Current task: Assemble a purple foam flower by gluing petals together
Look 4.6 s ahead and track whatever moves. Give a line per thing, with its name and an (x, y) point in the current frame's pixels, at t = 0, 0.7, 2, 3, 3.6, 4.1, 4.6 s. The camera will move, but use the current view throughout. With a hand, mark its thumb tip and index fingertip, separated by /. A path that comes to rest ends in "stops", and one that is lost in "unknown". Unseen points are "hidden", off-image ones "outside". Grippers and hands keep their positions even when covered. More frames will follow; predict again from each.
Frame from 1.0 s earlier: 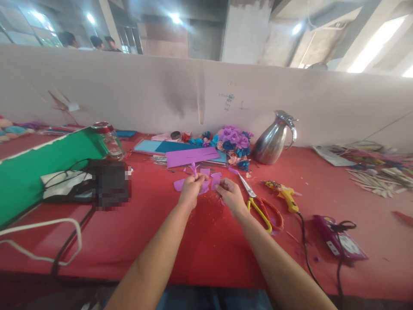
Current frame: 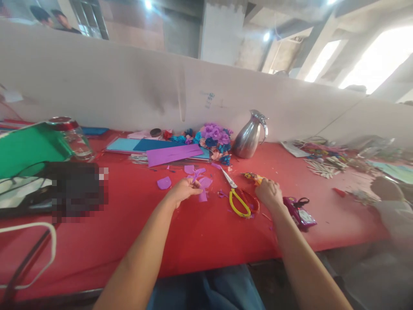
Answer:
yellow hot glue gun: (259, 180) (259, 186) (227, 202) (232, 201) (236, 197) (258, 178) (259, 182)
purple foam flower: (196, 176) (195, 183) (197, 187) (197, 185) (196, 186) (196, 177) (194, 179)
left hand: (205, 192)/(200, 189) (202, 196)/(199, 195) (202, 200)/(199, 197) (200, 199)/(199, 197) (199, 200)/(199, 197) (202, 189)/(199, 187) (201, 181)/(197, 182)
right hand: (259, 187)/(258, 185) (254, 192)/(254, 194) (224, 214)/(221, 207) (230, 211)/(228, 205) (232, 208)/(232, 208) (253, 175)/(255, 178) (203, 181)/(199, 183)

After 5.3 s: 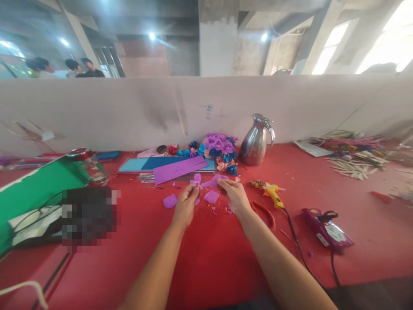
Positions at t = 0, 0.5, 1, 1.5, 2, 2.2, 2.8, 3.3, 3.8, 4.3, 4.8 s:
purple foam flower: (196, 181) (203, 183) (208, 184) (208, 183) (206, 183) (206, 183) (204, 183) (204, 183) (207, 183) stops
left hand: (200, 187)/(201, 191) (208, 190)/(206, 196) (210, 191)/(208, 190) (210, 193)/(208, 189) (207, 192)/(202, 190) (206, 193)/(202, 190) (206, 193)/(203, 189) (204, 193)/(203, 191) (206, 192)/(206, 191) (205, 192)/(206, 193) (203, 192)/(203, 188)
right hand: (218, 180)/(217, 183) (215, 181)/(213, 185) (215, 181)/(213, 185) (215, 181)/(213, 186) (216, 186)/(211, 184) (208, 189)/(206, 190) (205, 192)/(204, 190) (203, 192)/(203, 190) (205, 191)/(207, 191) (205, 192)/(207, 192) (205, 193)/(206, 194)

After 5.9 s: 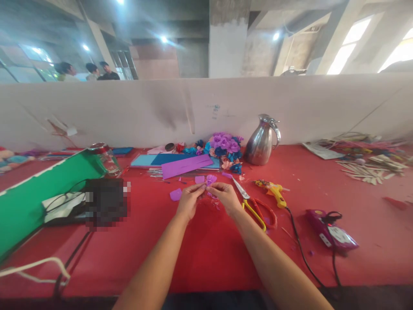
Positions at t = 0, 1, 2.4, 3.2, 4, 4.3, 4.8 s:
right hand: (206, 188)/(207, 189) (217, 179)/(215, 182) (216, 183)/(215, 184) (215, 182)/(214, 184) (214, 182)/(215, 185) (216, 179)/(216, 181) (220, 178)/(219, 179)

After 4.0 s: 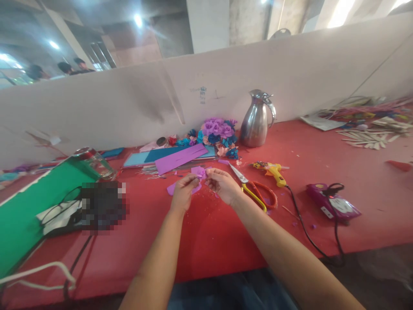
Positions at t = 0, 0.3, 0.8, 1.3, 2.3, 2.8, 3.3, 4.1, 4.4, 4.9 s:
purple foam flower: (199, 173) (201, 173) (202, 174) (198, 172) (198, 174) (197, 174) (196, 174) (178, 169) (178, 173) (193, 177)
purple foam petal: hidden hidden hidden hidden hidden hidden hidden (195, 184) (195, 184) (209, 186)
right hand: (206, 173)/(208, 175) (208, 169)/(209, 171) (212, 167)/(212, 168) (204, 175)/(202, 180) (202, 178)/(203, 182) (200, 178)/(202, 183) (197, 182)/(200, 187) (206, 188)/(203, 186) (204, 192)/(201, 194) (206, 185)/(202, 187)

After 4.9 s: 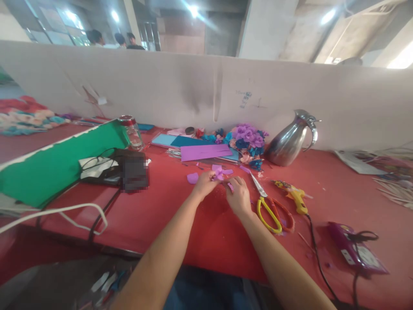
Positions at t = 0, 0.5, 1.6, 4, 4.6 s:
yellow hot glue gun: (296, 195) (296, 195) (296, 195) hidden (269, 204)
purple foam flower: (217, 171) (213, 168) hidden (221, 176) (221, 180)
purple foam petal: (229, 185) (221, 179) (218, 180) (232, 183) (232, 183)
left hand: (226, 180)/(223, 178) (214, 181)/(215, 177) unknown
right hand: (227, 183)/(222, 184) (231, 178)/(228, 176) (224, 181)/(223, 177) unknown

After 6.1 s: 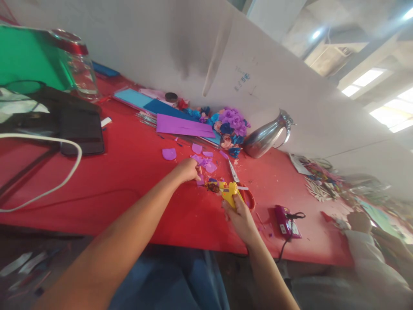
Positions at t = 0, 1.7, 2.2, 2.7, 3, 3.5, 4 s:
yellow hot glue gun: (229, 192) hidden (234, 191) (262, 179) (261, 183) stops
purple foam flower: (201, 164) (200, 164) (200, 163) (206, 159) (206, 159) (209, 145) (217, 144)
purple foam petal: (210, 167) (210, 167) (210, 167) (210, 167) (210, 167) (218, 159) (227, 154)
left hand: (199, 180)/(201, 177) (199, 180)/(199, 177) (198, 180)/(199, 177) (203, 174)/(203, 170) (205, 170)/(207, 166) (206, 150)/(206, 156) (220, 152)/(214, 159)

